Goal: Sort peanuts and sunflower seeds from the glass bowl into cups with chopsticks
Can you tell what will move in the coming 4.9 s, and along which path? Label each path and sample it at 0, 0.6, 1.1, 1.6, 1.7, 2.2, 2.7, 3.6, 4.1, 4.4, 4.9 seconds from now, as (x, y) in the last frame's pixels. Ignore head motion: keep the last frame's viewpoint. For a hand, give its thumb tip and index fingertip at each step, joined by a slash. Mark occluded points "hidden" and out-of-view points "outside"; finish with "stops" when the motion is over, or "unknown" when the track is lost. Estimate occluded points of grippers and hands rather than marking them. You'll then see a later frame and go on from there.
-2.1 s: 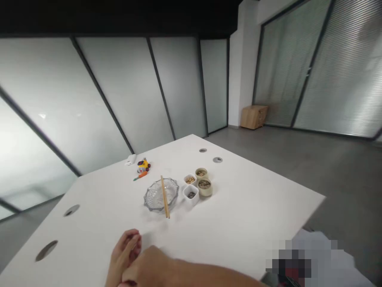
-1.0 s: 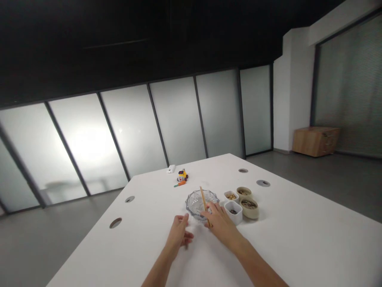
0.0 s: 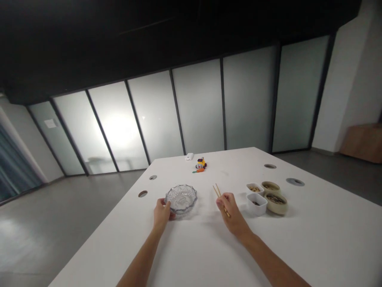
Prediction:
wooden chopsticks: (222, 201) (219, 203) (270, 209) (317, 239) (317, 240) (264, 220) (232, 205) (238, 211) (234, 215) (234, 216) (276, 221)
white square cup: (257, 204) (257, 204) (257, 204) (255, 200) (255, 201) (223, 192) (204, 189) (188, 198) (177, 191) (161, 201) (163, 200)
left hand: (169, 200)/(167, 199) (169, 200)/(166, 200) (175, 201)/(172, 202) (176, 202)/(173, 203) (176, 202)/(173, 203) (176, 203)/(174, 203) (176, 203)/(175, 203) (177, 202)/(174, 193) (178, 190)/(170, 184) (160, 196)/(153, 196) (166, 198)/(158, 193)
right hand: (219, 200)/(217, 205) (217, 204)/(214, 210) (239, 199)/(240, 202) (255, 204)/(261, 201) (256, 203)/(263, 202) (226, 198)/(224, 184) (211, 200)/(196, 189) (210, 203)/(202, 198) (207, 210)/(197, 202) (207, 211)/(197, 204) (241, 204)/(234, 195)

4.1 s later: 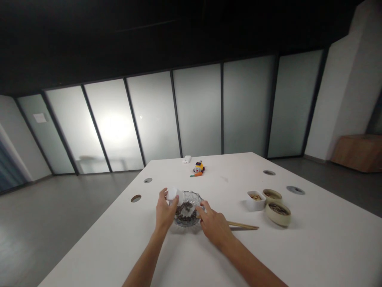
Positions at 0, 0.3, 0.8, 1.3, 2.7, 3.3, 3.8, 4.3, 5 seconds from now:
wooden chopsticks: (234, 225) (234, 226) (279, 233) (339, 259) (226, 212) (234, 221) (229, 225) (302, 238) (300, 242)
white square cup: (174, 196) (156, 206) (158, 206) stops
green ceramic cup with black characters: (278, 213) (278, 213) (278, 213) (273, 209) (195, 209) (169, 200) (172, 201) (148, 201) (151, 218)
left hand: (175, 195)/(167, 189) (156, 201)/(147, 200) (161, 203)/(153, 198) (156, 201)/(152, 200) (189, 205)/(200, 208) (175, 200)/(163, 193) (177, 208)/(169, 192) (157, 197)/(142, 195) (157, 215)/(147, 216)
right hand: (205, 218)/(195, 209) (205, 220)/(195, 211) (242, 213)/(235, 202) (267, 208)/(278, 200) (193, 221)/(194, 195) (207, 211)/(205, 200) (205, 217)/(199, 210) (252, 197)/(256, 190) (249, 200)/(256, 201)

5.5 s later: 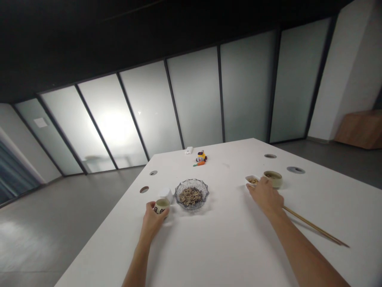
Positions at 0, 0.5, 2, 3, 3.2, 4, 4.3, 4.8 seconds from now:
wooden chopsticks: (298, 216) (264, 206) (228, 210) (258, 205) (286, 203) (303, 204) (284, 195) (227, 162)
white square cup: (252, 182) (223, 182) (181, 189) stops
green ceramic cup: (273, 179) (273, 179) (273, 179) (273, 179) (273, 179) (254, 179) (238, 179) (194, 183)
left hand: (167, 207)/(157, 204) (167, 208)/(158, 206) (180, 196)/(181, 183) (207, 221)/(211, 224) (208, 221)/(212, 223) (219, 235)/(223, 230) (222, 235)/(224, 230) (223, 235)/(224, 229)
right hand: (249, 183)/(260, 183) (222, 186)/(228, 176) (202, 206)/(202, 192) (220, 187)/(221, 187) (240, 179)/(244, 177) (252, 182)/(260, 182) (239, 183)/(244, 175) (207, 181)/(198, 178)

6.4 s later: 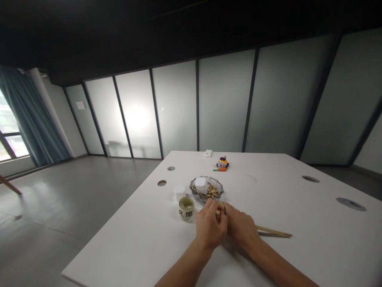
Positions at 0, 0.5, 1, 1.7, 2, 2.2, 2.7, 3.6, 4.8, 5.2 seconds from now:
wooden chopsticks: (263, 230) (264, 223) (253, 216) (203, 194) stops
green ceramic cup: (221, 210) (214, 210) stops
left hand: (220, 214)/(223, 214) (212, 203)/(213, 206) (227, 214)/(227, 220) (176, 188)/(174, 190) (205, 201)/(204, 204) (234, 236)/(232, 239) (238, 248)/(239, 241) (248, 245)/(248, 226) stops
right hand: (224, 216)/(221, 212) (222, 214)/(220, 211) (228, 212)/(217, 198) (225, 213)/(219, 201) (226, 212)/(221, 206) (232, 214)/(227, 211) (249, 230)/(239, 221) (248, 235)/(239, 221) stops

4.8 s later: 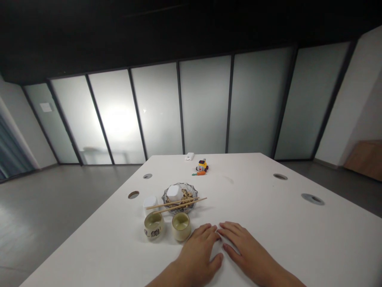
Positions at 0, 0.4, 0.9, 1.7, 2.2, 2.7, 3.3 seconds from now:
left hand: (222, 259)/(221, 237) (221, 259)/(221, 237) (222, 256)/(221, 235) (222, 239)/(219, 217) (219, 237)/(218, 218) (218, 237)/(219, 219) (219, 244)/(220, 225)
right hand: (222, 246)/(216, 231) (222, 245)/(216, 230) (221, 240)/(214, 227) (217, 227)/(213, 213) (217, 224)/(211, 212) (217, 224)/(211, 212) (220, 228)/(213, 215)

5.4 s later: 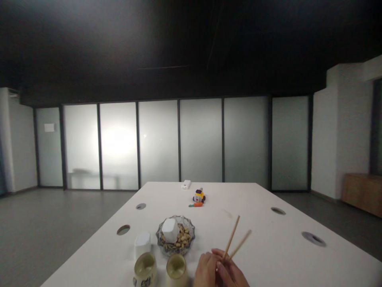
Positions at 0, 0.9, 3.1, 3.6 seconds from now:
wooden chopsticks: (231, 248) (234, 252) (195, 218) (202, 217)
white square cup: (170, 230) (169, 225) (215, 259) (210, 256)
left hand: (219, 267)/(224, 265) (189, 236)/(188, 224) (224, 278)/(210, 254) (219, 271)/(205, 251)
right hand: (217, 262)/(207, 258) (226, 254)/(220, 264) (191, 233)/(195, 235) (204, 233)/(206, 234)

